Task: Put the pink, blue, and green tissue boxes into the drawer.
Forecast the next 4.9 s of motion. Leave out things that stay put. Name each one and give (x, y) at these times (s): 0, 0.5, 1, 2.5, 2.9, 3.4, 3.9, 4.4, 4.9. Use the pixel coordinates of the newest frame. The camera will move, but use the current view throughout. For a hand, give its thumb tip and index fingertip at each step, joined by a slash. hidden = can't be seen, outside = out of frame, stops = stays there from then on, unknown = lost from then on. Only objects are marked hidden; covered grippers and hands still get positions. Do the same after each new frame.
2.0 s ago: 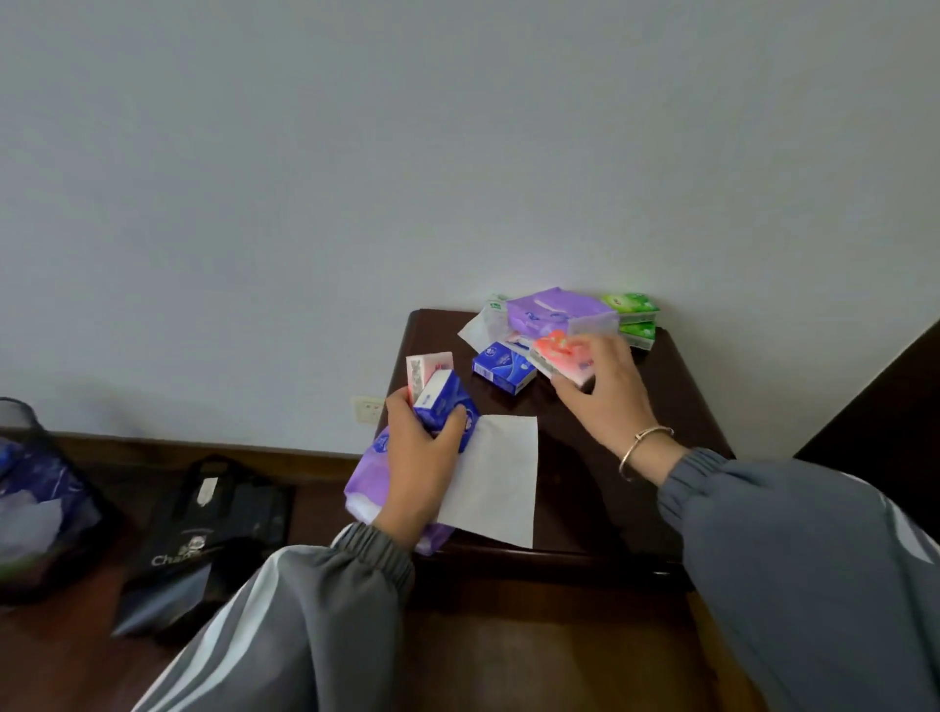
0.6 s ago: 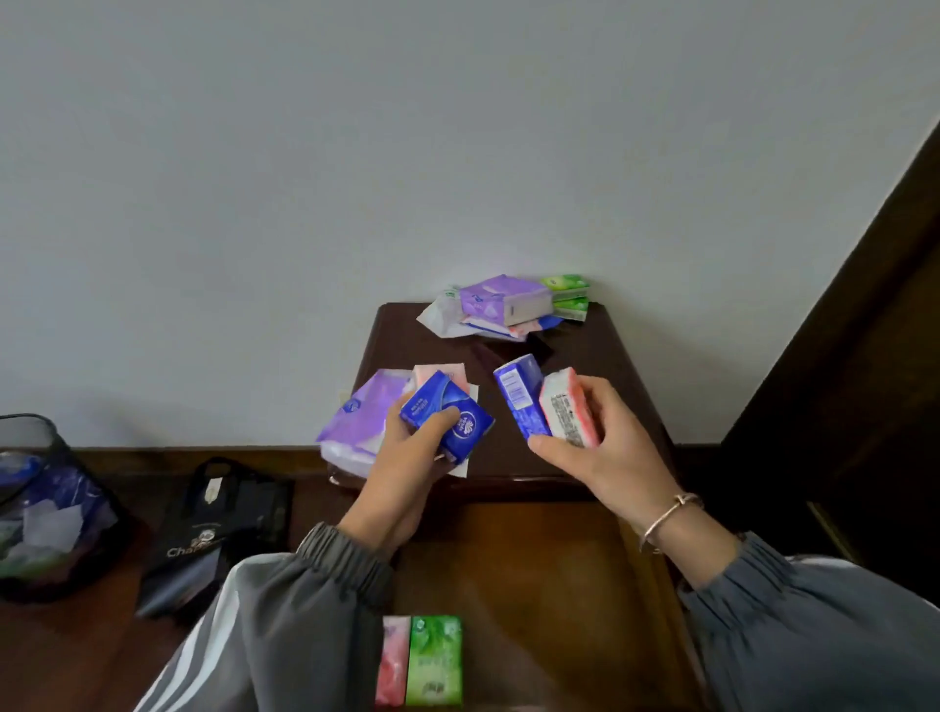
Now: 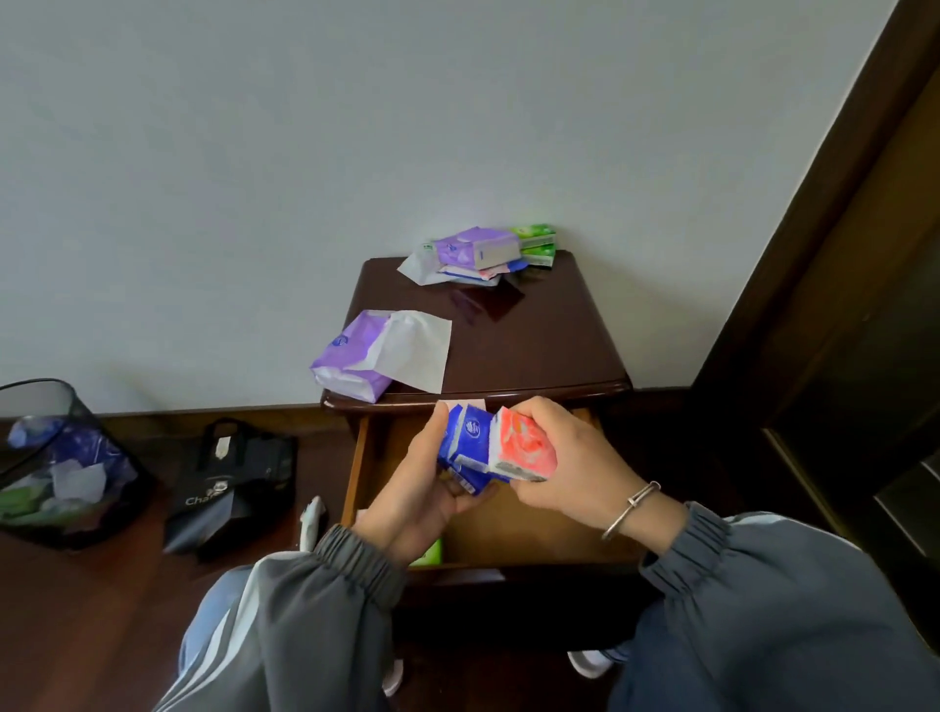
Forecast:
blue pocket tissue pack: (464, 473) (416, 452) (449, 492) hidden hidden hidden hidden hidden hidden
blue pocket tissue pack: (470, 439) (465, 453) (493, 479) (469, 482) (467, 467) (376, 466) (382, 488) (387, 490) (433, 452)
pink pocket tissue pack: (463, 405) (427, 424) (460, 449) (517, 479) (503, 447) (519, 480) (464, 539) hidden hidden
pink pocket tissue pack: (523, 445) (542, 426) (522, 435) (545, 454) (522, 421) (541, 456) (485, 529) (462, 536) (464, 536)
left hand: (449, 407)/(483, 422) (447, 443)/(454, 434) (484, 477)/(473, 460) (480, 499)/(505, 487) (484, 473)/(496, 449) (391, 465)/(390, 453) (393, 484)/(384, 476) (397, 484)/(394, 479) (432, 450)/(448, 453)
right hand: (498, 480)/(506, 421) (508, 450)/(524, 409) (490, 460)/(498, 421) (521, 452)/(520, 427) (507, 402)/(514, 388) (523, 448)/(526, 440) (473, 522)/(500, 475) (466, 539)/(470, 545) (446, 471)/(454, 465)

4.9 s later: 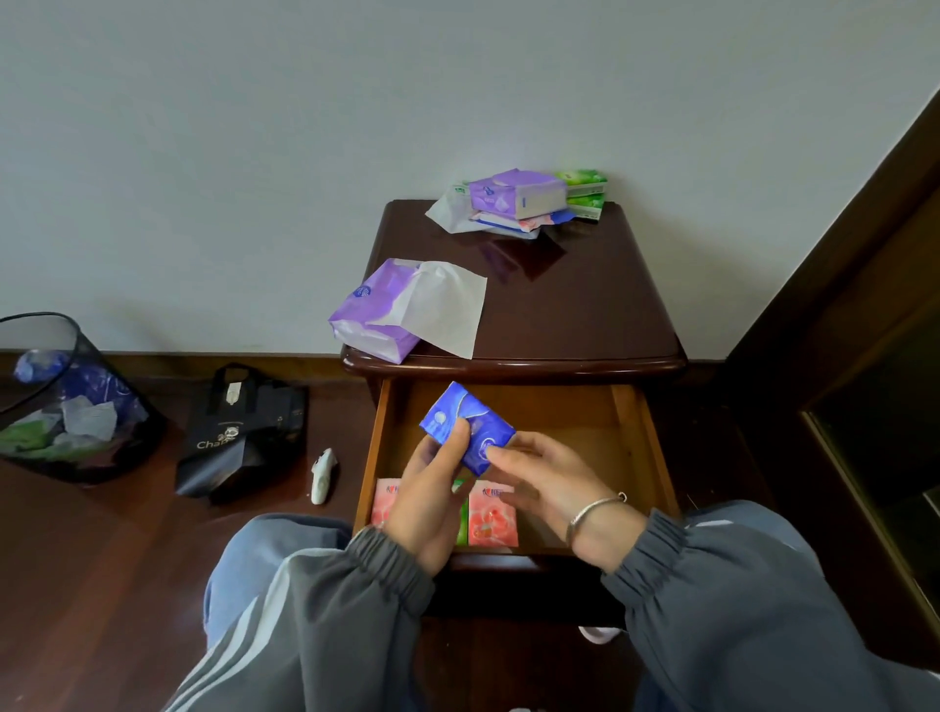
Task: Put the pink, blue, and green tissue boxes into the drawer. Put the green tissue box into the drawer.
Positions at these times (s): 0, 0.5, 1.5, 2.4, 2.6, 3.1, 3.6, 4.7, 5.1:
blue pocket tissue pack: (468, 427) (566, 494) (545, 513) stops
pair of green pocket tissue packs: (585, 194) (585, 194) (585, 194) (585, 194) (585, 194) (585, 194) (585, 194) (616, 213) (605, 301)
purple soft tissue pack: (517, 194) (517, 194) (517, 194) (517, 194) (517, 191) (518, 153) (495, 250) (496, 258) (496, 258)
pink and blue wet wipes packet: (532, 222) (532, 222) (532, 222) (532, 222) (532, 222) (539, 188) (503, 307) stops
left hand: (467, 425)/(481, 426) (400, 463)/(361, 440) (386, 455)/(358, 434) (528, 238)/(540, 180) (528, 222)/(539, 185) (510, 193)/(518, 155) (515, 319)/(509, 275) (513, 260)/(499, 233) (551, 280)/(583, 325)
right hand: (482, 448)/(490, 441) (561, 472)/(552, 462) (600, 410)/(604, 379) (581, 307)/(599, 280) (580, 307)/(599, 279) (581, 307)/(599, 279) (597, 261)/(607, 252) (596, 230)/(610, 199) (582, 336)/(587, 264)

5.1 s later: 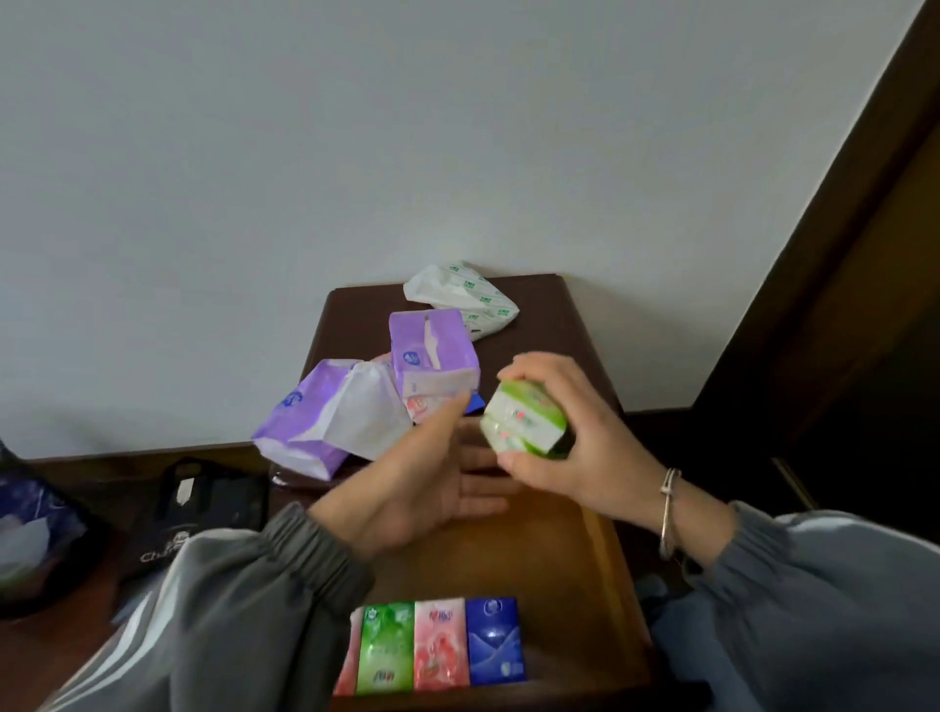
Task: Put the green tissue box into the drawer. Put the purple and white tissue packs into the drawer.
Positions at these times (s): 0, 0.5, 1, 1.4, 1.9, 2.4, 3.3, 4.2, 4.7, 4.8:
pair of green pocket tissue packs: (524, 420) (510, 557) (487, 600) (574, 605) (543, 627) (544, 636) stops
purple soft tissue pack: (433, 351) (433, 351) (433, 351) (433, 351) (433, 351) (433, 351) (433, 351) (438, 351) (428, 335) (404, 394)
purple tissue pack with sheet sticking out: (319, 417) (319, 417) (319, 417) (319, 417) (319, 417) (319, 417) (344, 417) (343, 416) (322, 430) (339, 448)
left hand: (473, 393)/(514, 433) (475, 529)/(502, 513) (483, 591)/(494, 561) (501, 599)/(493, 552) (489, 623)/(488, 583) (490, 612)/(490, 567) (318, 427)/(296, 426) (319, 432)/(296, 435) (309, 443)/(281, 444) (326, 451)/(315, 445)
right hand: (504, 461)/(502, 382) (490, 577)/(500, 489) (492, 593)/(494, 509) (572, 598)/(574, 562) (533, 610)/(542, 595) (534, 607)/(540, 551) (518, 429)/(541, 393) (466, 364)/(484, 369) (481, 345)/(486, 357) (466, 386)/(476, 402)

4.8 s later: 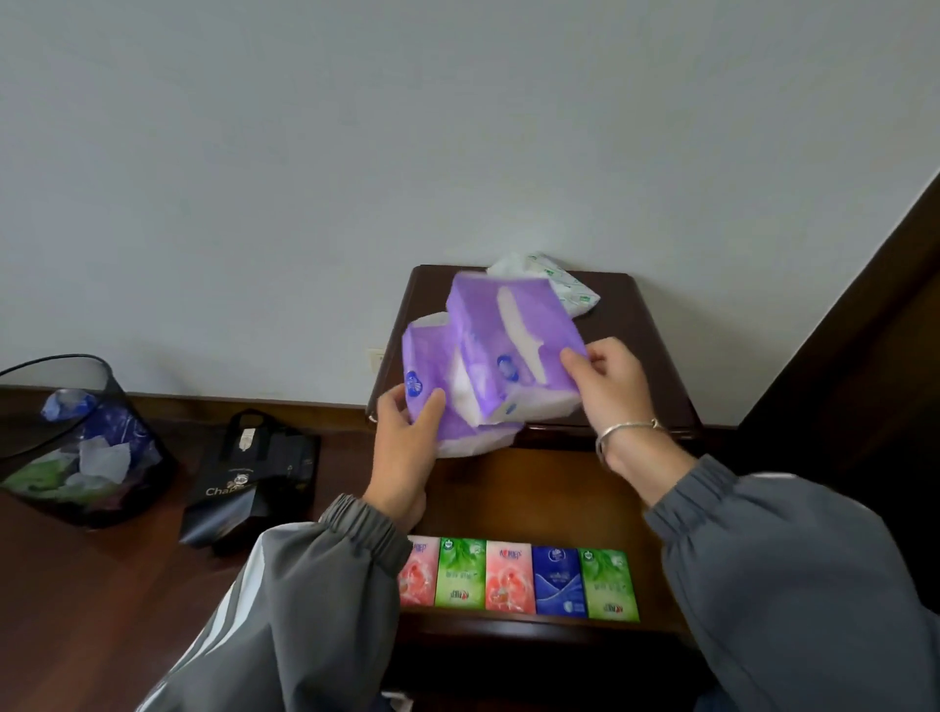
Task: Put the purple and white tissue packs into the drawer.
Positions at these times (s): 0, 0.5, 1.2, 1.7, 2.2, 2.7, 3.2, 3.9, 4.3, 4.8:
purple soft tissue pack: (515, 346) (518, 460) (493, 491) (548, 494) (523, 492) (523, 494) (483, 494) (475, 487) stops
purple tissue pack with sheet sticking out: (445, 391) (459, 462) (509, 566) (525, 541) (496, 534) (458, 499) (424, 503) hidden hidden hidden
pink and blue wet wipes packet: (513, 365) (513, 365) (513, 365) (513, 365) (513, 365) (513, 365) (513, 365) (513, 365) (513, 365) (496, 332)
left hand: (438, 389)/(423, 386) (503, 460)/(516, 455) (472, 506)/(471, 497) (400, 518)/(367, 493) (412, 530)/(386, 508) (411, 530)/(383, 506) (412, 532)/(384, 506) (409, 519)/(381, 488) (489, 363)/(453, 357) (495, 348)/(475, 345)
right hand: (565, 349)/(576, 363) (562, 459)/(575, 467) (512, 513)/(516, 499) (572, 490)/(561, 477) (546, 483)/(549, 482) (549, 503)/(550, 505) (526, 507)/(518, 512) (559, 472)/(560, 437) (601, 419)/(608, 388) (584, 339)/(587, 331)

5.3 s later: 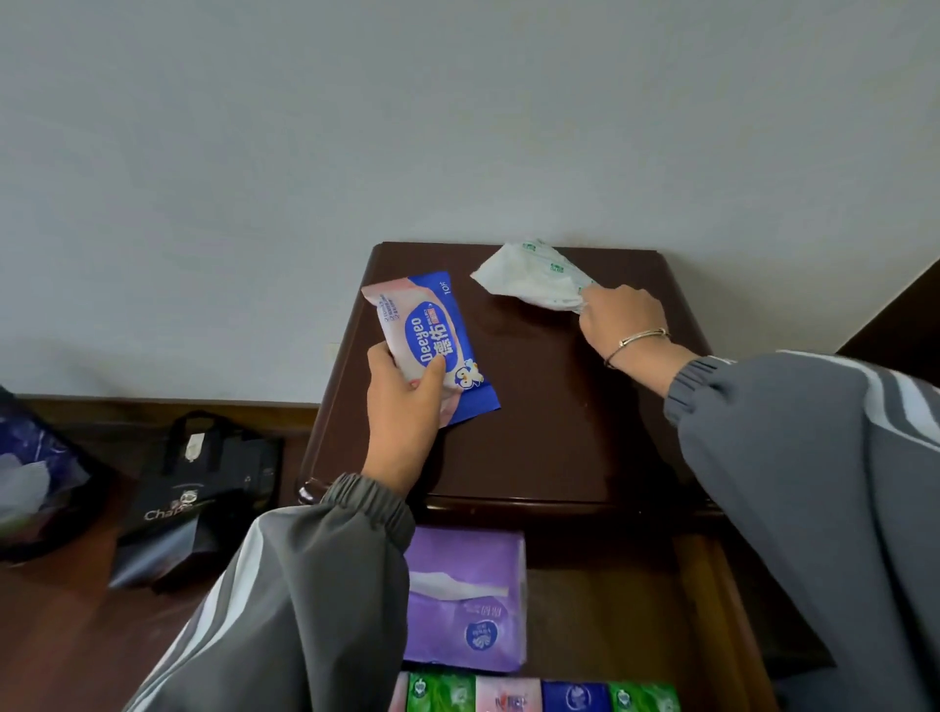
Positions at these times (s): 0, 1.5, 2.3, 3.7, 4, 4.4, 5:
white tissue pack with green print: (539, 276) outside (611, 613) (598, 610) (622, 662) stops
upper wooden nightstand drawer: (543, 631) (543, 631) (543, 631) (543, 631) (543, 631) (540, 662) (538, 629)
left hand: (439, 353)/(412, 349) outside (361, 690)/(323, 629) (361, 674)/(330, 614) (395, 694)/(343, 613) outside/(401, 696) outside/(358, 616)
right hand: (596, 302)/(594, 299) outside (608, 621)/(610, 606) (645, 623)/(663, 639) outside/(640, 626) outside outside/(702, 619)

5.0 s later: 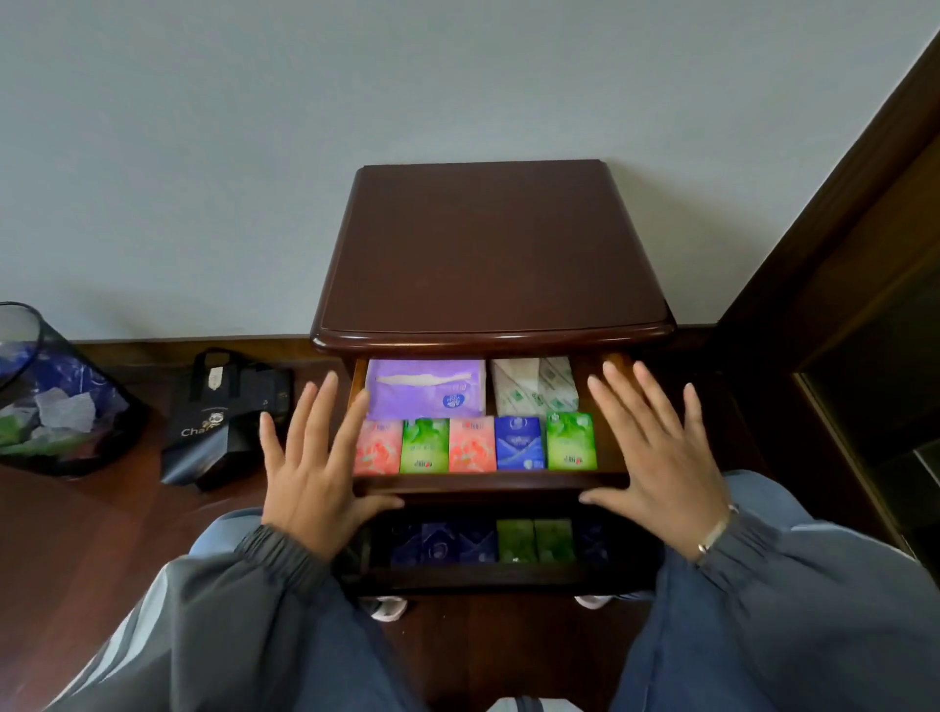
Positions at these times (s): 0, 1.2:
upper wooden nightstand drawer: (492, 418) (492, 362)
left hand: (406, 498)/(360, 385) (418, 617)/(448, 503)
right hand: (580, 511)/(595, 381) (550, 605)/(514, 503)

